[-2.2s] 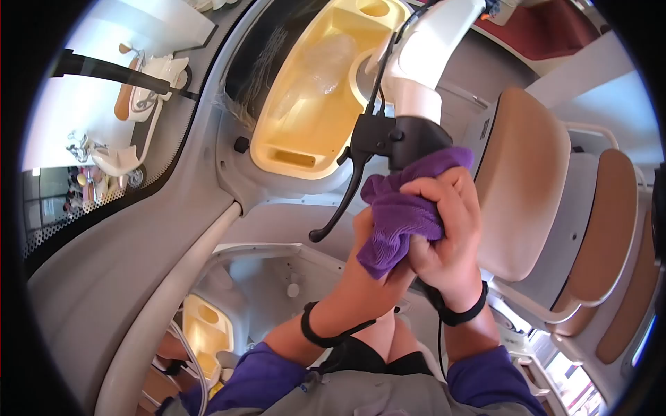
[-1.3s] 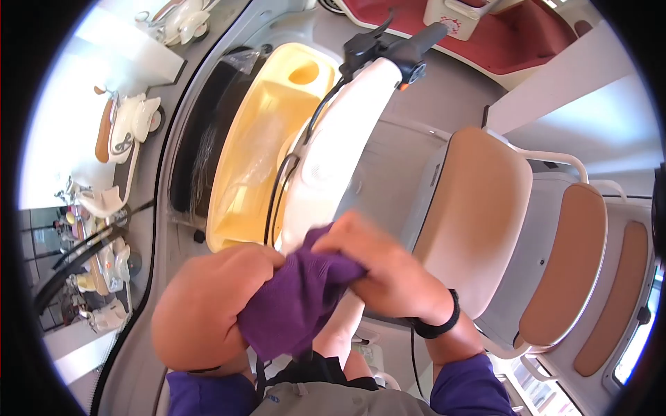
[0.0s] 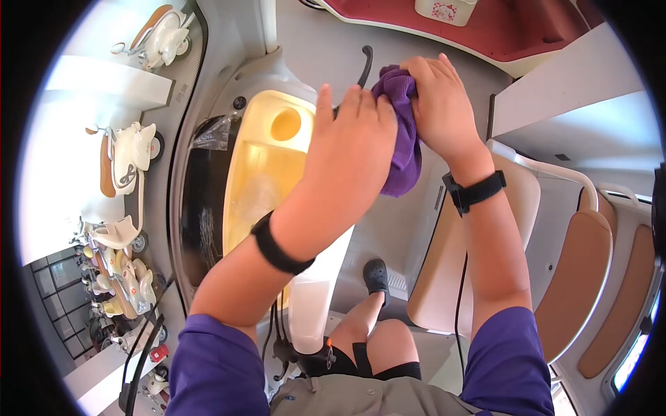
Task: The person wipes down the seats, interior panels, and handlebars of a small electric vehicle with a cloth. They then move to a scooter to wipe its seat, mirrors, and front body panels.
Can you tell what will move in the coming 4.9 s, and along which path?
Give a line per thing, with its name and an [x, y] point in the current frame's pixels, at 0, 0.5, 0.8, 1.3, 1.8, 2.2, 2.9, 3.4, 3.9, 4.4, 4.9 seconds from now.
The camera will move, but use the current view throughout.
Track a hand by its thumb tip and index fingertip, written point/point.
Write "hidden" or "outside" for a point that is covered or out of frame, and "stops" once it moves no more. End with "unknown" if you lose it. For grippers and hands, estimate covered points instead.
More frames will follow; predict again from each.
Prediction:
purple cleaning cloth: [401, 130] [391, 87] [319, 112] [343, 122] [379, 58] outside [287, 10] outside outside hidden outside
left hand: [377, 130]/[378, 105] [402, 140]/[392, 109] [316, 163]/[307, 139] [352, 180]/[346, 137] [378, 78]/[379, 58] outside [270, 7]/[257, 5] outside outside unknown
right hand: [407, 84]/[403, 70] [406, 87]/[403, 68] [342, 103]/[322, 84] [353, 110]/[328, 92] [383, 55]/[372, 39] outside outside outside outside unknown

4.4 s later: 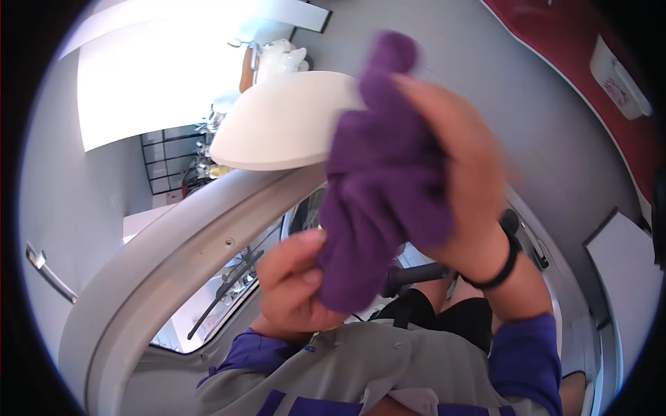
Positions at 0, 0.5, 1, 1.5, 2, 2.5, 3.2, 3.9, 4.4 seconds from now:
purple cleaning cloth: [380, 182] [377, 193] [385, 151] [291, 121] [311, 104] [284, 80] [261, 98] [275, 153] [240, 118]
left hand: [354, 261]/[303, 273] [319, 260]/[315, 259] [370, 219]/[323, 209] [388, 144]/[345, 174] [393, 201]/[360, 236] [367, 145]/[329, 186] [346, 146]/[314, 188] [257, 239]/[229, 262] [249, 155]/[206, 182]
right hand: [370, 184]/[396, 94] [364, 190]/[368, 134] [374, 150]/[372, 88] [295, 154]/[244, 109] [262, 88]/[252, 78] [250, 91]/[240, 77] [226, 96]/[213, 110] [259, 94]/[229, 102] [242, 117]/[204, 136]

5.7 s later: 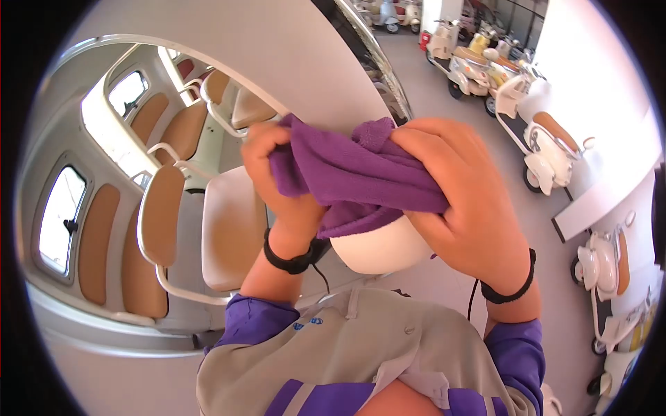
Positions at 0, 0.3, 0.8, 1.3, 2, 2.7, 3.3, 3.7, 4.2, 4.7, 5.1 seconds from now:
purple cleaning cloth: [354, 175] [380, 213] [442, 246] [432, 256] [441, 146] [430, 149] [417, 129] [404, 108] [412, 129] [388, 82] [352, 31]
left hand: [326, 144]/[281, 130] [345, 195]/[319, 181] [412, 251]/[433, 237] [395, 254]/[419, 252] [443, 181]/[435, 165] [438, 175]/[439, 156] [426, 151]/[421, 136] [420, 126]/[412, 116] [424, 145]/[416, 138] [395, 92]/[390, 86] [359, 40]/[354, 34]
right hand: [418, 193]/[404, 138] [436, 217]/[442, 179] [439, 232]/[453, 212] [442, 249]/[450, 230] [432, 169]/[433, 139] [433, 172]/[423, 151] [421, 139]/[413, 119] [405, 115]/[398, 96] [416, 133]/[408, 121] [396, 87]/[387, 75] [353, 32]/[346, 22]

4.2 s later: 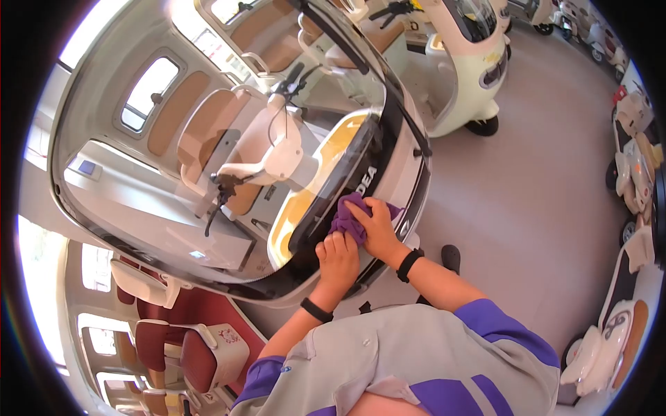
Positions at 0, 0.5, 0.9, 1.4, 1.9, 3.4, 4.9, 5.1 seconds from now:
purple cleaning cloth: [354, 216] [411, 112] [317, 13] outside [296, 71] [254, 300] hidden hidden
left hand: [350, 248]/[345, 233] [411, 135]/[408, 120] [323, 33]/[316, 20] [282, 9]/[278, 2] [317, 105]/[312, 98] [277, 305]/[274, 305] unknown
right hand: [355, 226]/[350, 203] [421, 127]/[412, 99] [329, 13]/outside outside [307, 81]/[283, 61] [257, 305]/[247, 303] unknown

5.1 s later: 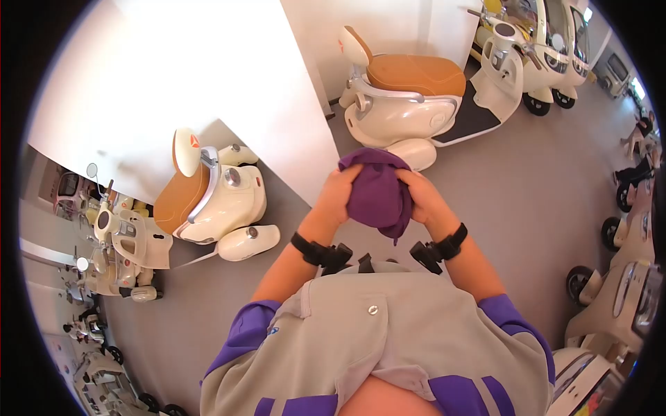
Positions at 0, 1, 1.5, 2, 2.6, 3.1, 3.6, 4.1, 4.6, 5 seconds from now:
purple cleaning cloth: [377, 190] [357, 43] [346, 30] [348, 30] [346, 32] [347, 30] [357, 46] [395, 49] [386, 61] [412, 53]
left hand: [361, 165]/[372, 162] [357, 56]/[356, 45] [344, 32]/[340, 27] [354, 31]/[342, 27] [334, 26]/[341, 30] [349, 35]/[343, 27] [366, 56]/[358, 45] [407, 57]/[403, 50] [393, 70]/[386, 62] [423, 58]/[421, 55]
right hand: [394, 171]/[381, 168] [371, 58]/[360, 48] [348, 33]/[342, 26] [358, 38]/[347, 30] [344, 29]/[339, 28] [357, 36]/[346, 31] [367, 54]/[360, 49] [409, 52]/[402, 42] [394, 59]/[388, 57] [425, 57]/[421, 56]

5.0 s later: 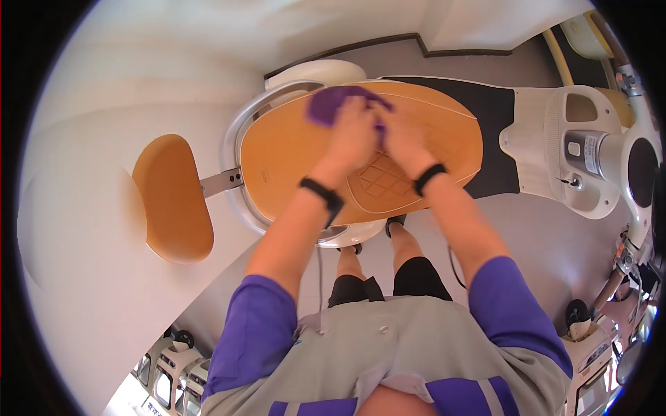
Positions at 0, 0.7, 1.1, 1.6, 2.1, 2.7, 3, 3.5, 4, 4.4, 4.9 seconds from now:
purple cleaning cloth: [347, 107] [344, 159] [322, 167] [269, 220] [430, 91] [412, 83] [425, 83] [363, 75] [392, 74] [373, 76] [303, 109]
left hand: [371, 131]/[375, 113] [351, 193]/[347, 180] [331, 196]/[328, 186] [294, 229]/[278, 220] [434, 119]/[438, 106] [416, 93]/[420, 86] [432, 92]/[433, 89] [373, 85]/[373, 82] [394, 78]/[395, 77] [394, 92]/[392, 86] [307, 146]/[304, 132]
right hand: [382, 124]/[376, 110] [366, 184]/[352, 164] [339, 189]/[328, 166] [283, 226]/[269, 220] [461, 99]/[457, 84] [425, 81]/[420, 83] [437, 94]/[434, 92] [372, 77]/[363, 83] [399, 74]/[396, 81] [390, 72]/[387, 80] [296, 98]/[305, 98]

